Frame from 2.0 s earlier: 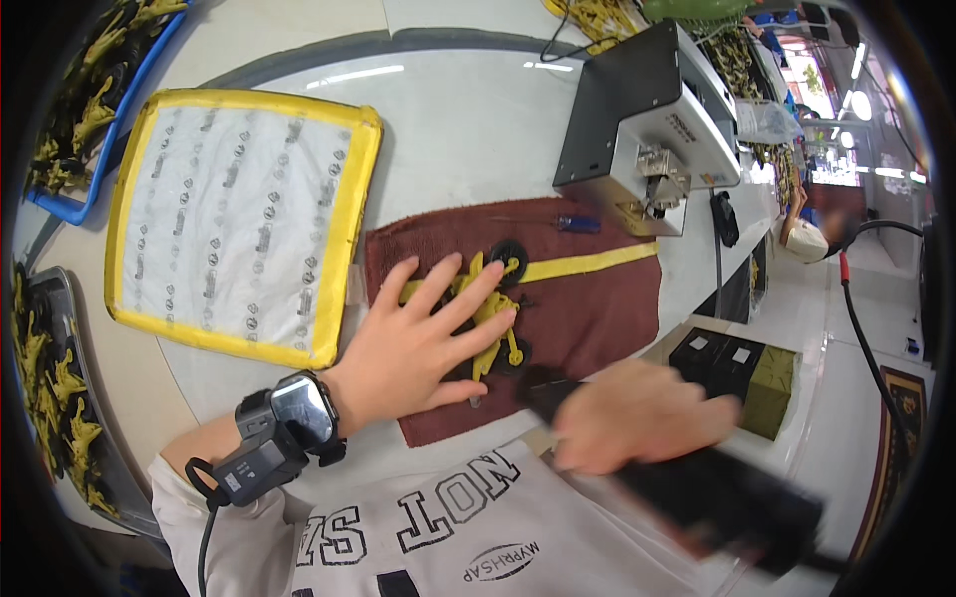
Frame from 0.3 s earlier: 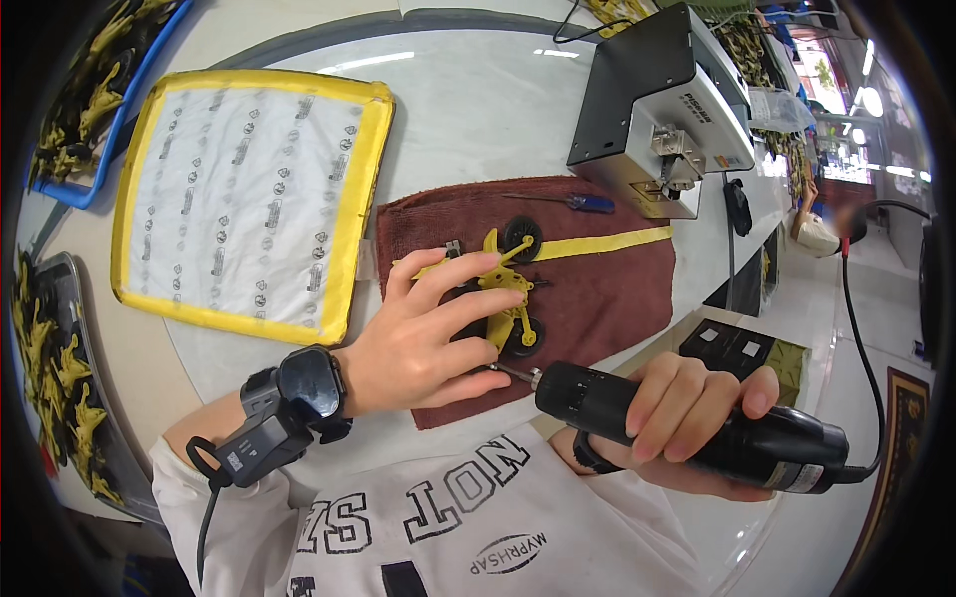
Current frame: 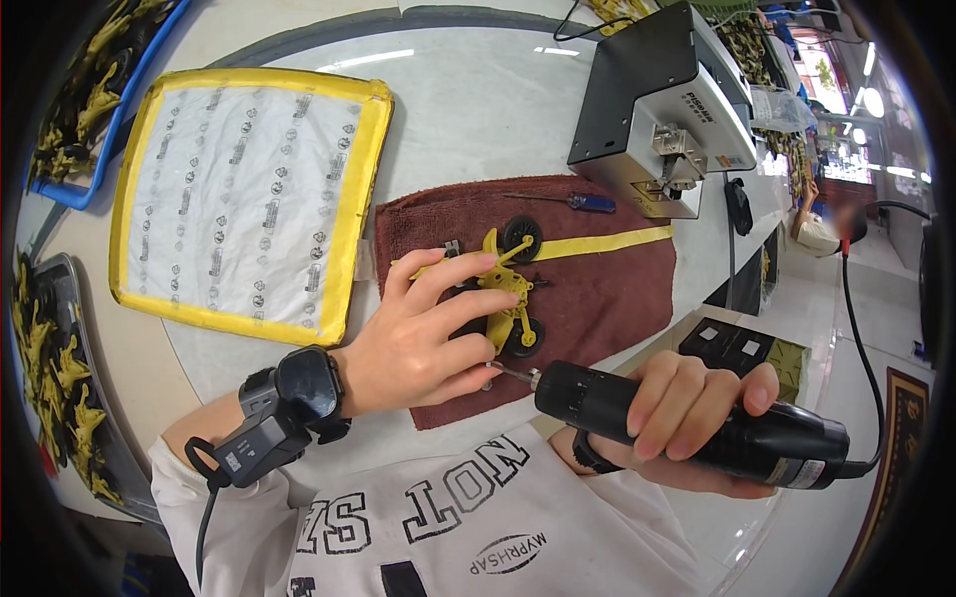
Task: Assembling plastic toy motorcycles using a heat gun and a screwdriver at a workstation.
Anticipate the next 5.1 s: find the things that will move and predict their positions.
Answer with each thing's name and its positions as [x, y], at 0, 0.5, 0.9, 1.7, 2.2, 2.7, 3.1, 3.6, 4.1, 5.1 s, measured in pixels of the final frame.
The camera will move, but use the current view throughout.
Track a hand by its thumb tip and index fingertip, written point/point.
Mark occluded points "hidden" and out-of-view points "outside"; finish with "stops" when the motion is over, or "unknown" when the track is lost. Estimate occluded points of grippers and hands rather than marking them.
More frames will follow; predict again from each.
black electric screwdriver: [687, 425] [689, 422] [690, 425] [707, 403] [710, 415] [726, 313] [727, 307] [735, 305] [725, 299] [736, 305]
yellow toy motorcycle: [502, 291] [504, 292] [503, 289] [503, 294] [510, 293] [55, 321] hidden hidden hidden hidden
yellow-edged white tray: [249, 201] [249, 201] [249, 201] [249, 201] [249, 201] [249, 201] [249, 201] [123, 283] hidden hidden
left hand: [482, 366]/[466, 354] [483, 369]/[470, 356] [485, 375]/[483, 366] [479, 369]/[515, 302] [498, 373]/[528, 303] [107, 367]/[44, 316] [261, 337]/[203, 275] [116, 426]/[70, 437] unknown
right hand: [773, 491]/[766, 395] [778, 490]/[750, 388] [777, 492]/[750, 390] [743, 499]/[716, 347] [710, 501]/[700, 370] [734, 322]/[740, 252] [737, 300]/[742, 253] [755, 298]/[724, 281] [758, 273]/[734, 255] [748, 282]/[719, 272]

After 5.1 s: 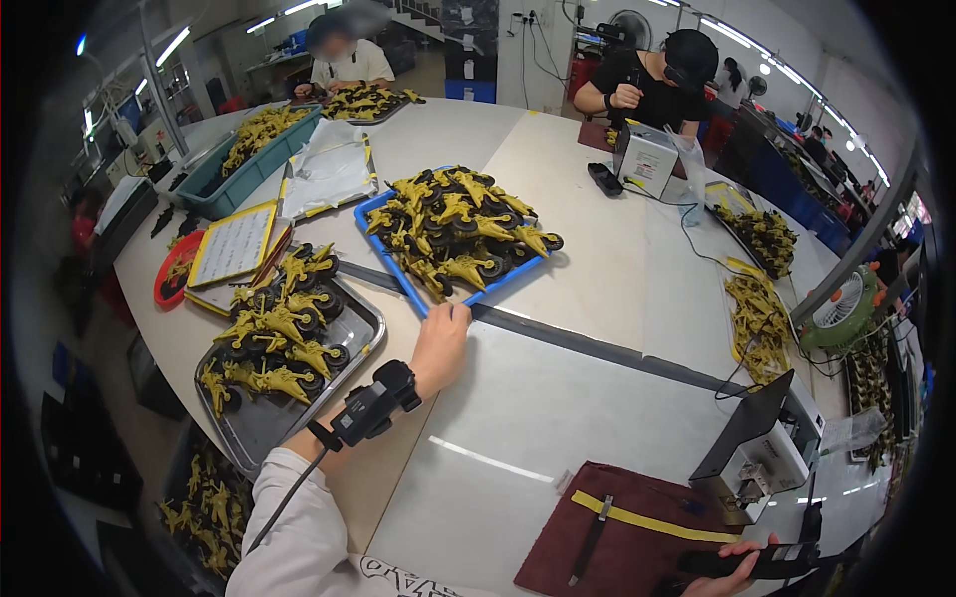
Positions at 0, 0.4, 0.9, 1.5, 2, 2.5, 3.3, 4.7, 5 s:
black electric screwdriver: [750, 563] [745, 570] [742, 572] [740, 581] [746, 574] [737, 581] [795, 575] [707, 578] outside
blue tray of toy motorcycles: [453, 236] [493, 277] [471, 333] [466, 337] [459, 360] [500, 387] stops
yellow toy motorcycle: hidden hidden [497, 293] [497, 293] [497, 293] [494, 352] [605, 535] [624, 523] [624, 523]
left hand: [454, 334]/[463, 318] [502, 389]/[527, 367] [360, 426]/[370, 410] [390, 364]/[390, 328] [354, 382]/[372, 331] [483, 372]/[544, 323] [588, 573]/[619, 515] [613, 582]/[624, 570] [607, 575]/[608, 570]
right hand: [761, 546]/[746, 544] [753, 558]/[771, 538] [743, 557]/[768, 539] [726, 562]/[756, 553] [745, 564]/[771, 543] [737, 570]/[763, 551] unknown

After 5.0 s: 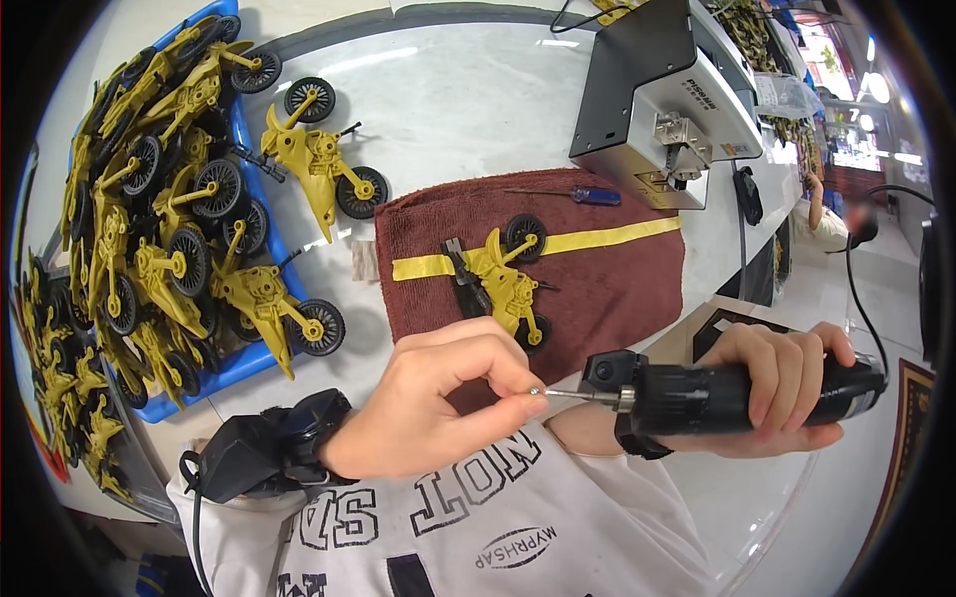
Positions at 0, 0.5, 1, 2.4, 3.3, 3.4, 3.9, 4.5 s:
black electric screwdriver: [739, 397] [736, 397] [733, 391] [698, 338] [688, 344] [688, 343] [674, 340] [709, 363]
left hand: [534, 406]/[529, 397] [513, 399]/[508, 386] [504, 393]/[507, 380] [496, 372]/[497, 326] [506, 372]/[500, 329] [505, 373]/[502, 340] [491, 362]/[488, 345] [495, 355]/[482, 338]
right hand: [834, 427]/[857, 334] [834, 447]/[846, 326] [834, 443]/[845, 321] [770, 471]/[769, 242] [820, 391]/[800, 248] [819, 387]/[794, 244] [799, 402]/[765, 262] [820, 408]/[815, 293]

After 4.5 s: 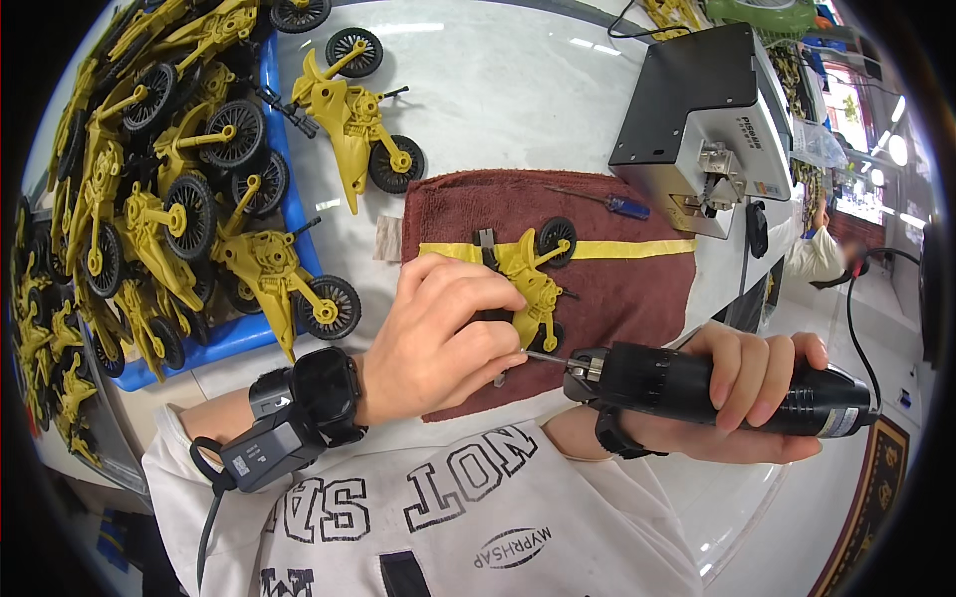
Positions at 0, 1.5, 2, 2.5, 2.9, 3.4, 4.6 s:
black electric screwdriver: [724, 393] [735, 441] [725, 367] [843, 312] [772, 386] [833, 244] [795, 351]
left hand: [512, 357]/[509, 340] [534, 382]/[528, 312] [505, 367]/[526, 313] [506, 372]/[531, 306] [505, 373]/[550, 303] [501, 374]/[540, 304] [498, 375]/[543, 299]
right hand: [815, 446]/[829, 345] [763, 557]/[872, 399] [719, 463]/[790, 280] [895, 350]/[906, 281] [809, 445]/[864, 330] [870, 227]/[858, 198] [847, 377]/[863, 301]

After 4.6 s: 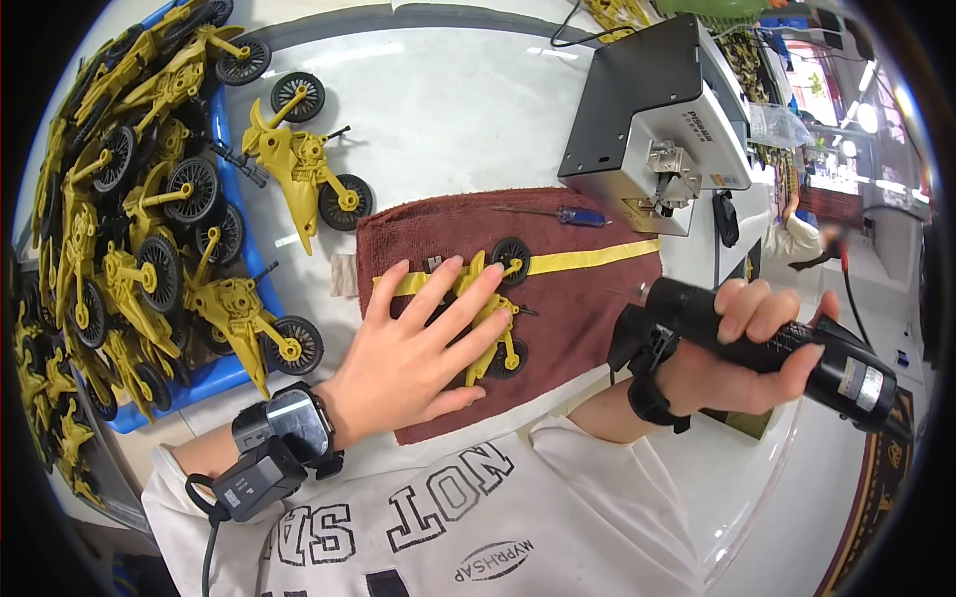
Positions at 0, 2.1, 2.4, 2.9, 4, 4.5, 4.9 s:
black electric screwdriver: [765, 343] [685, 416] [689, 411] [691, 407] [690, 410] [719, 411] [697, 375]
left hand: [469, 393]/[504, 316] [480, 375]/[478, 342] [467, 362]/[468, 348] [492, 360]/[484, 345] [459, 367]/[470, 354] [471, 396]/[512, 315] unknown
right hand: [824, 364]/[836, 283] [755, 470]/[788, 374] [764, 463]/[792, 356] [752, 435]/[771, 344] [740, 469]/[777, 346] [766, 462]/[804, 361] [707, 407]/[753, 299]

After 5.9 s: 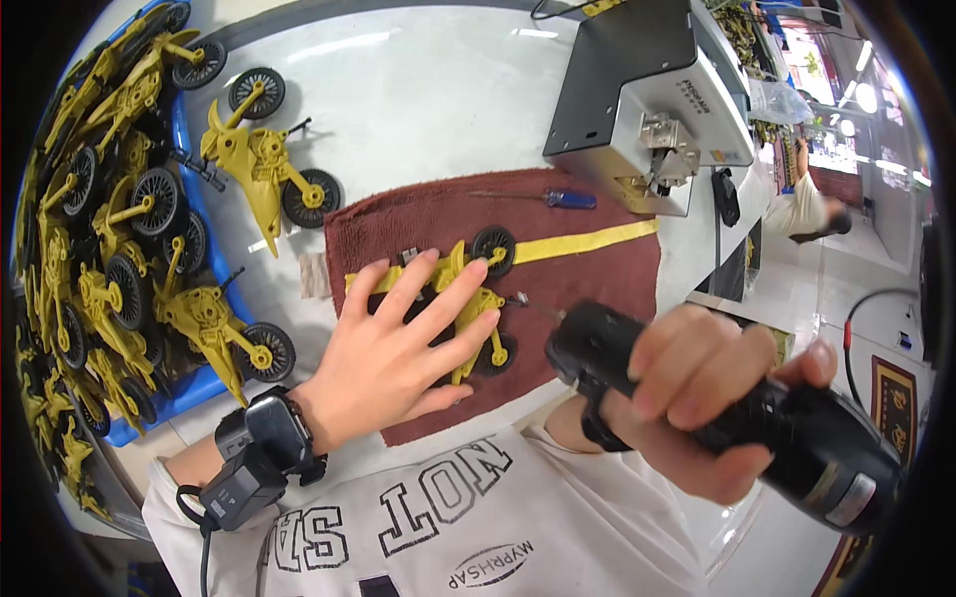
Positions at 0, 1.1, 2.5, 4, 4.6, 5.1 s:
black electric screwdriver: [724, 410] [822, 244] [552, 519] [722, 495] [770, 243] [769, 180]
yellow toy motorcycle: [472, 303] [475, 305] [477, 312] [457, 310] [477, 322] hidden
left hand: [455, 390]/[491, 321] [455, 391]/[483, 328] [453, 390]/[491, 295] [447, 388]/[473, 315] [471, 382]/[503, 289] [490, 427]/[458, 312]
right hand: [749, 494]/[843, 350] [879, 236]/[861, 180] [539, 562]/[599, 490] [654, 543]/[657, 416] [693, 279]/[677, 240] [837, 153]/[843, 129]

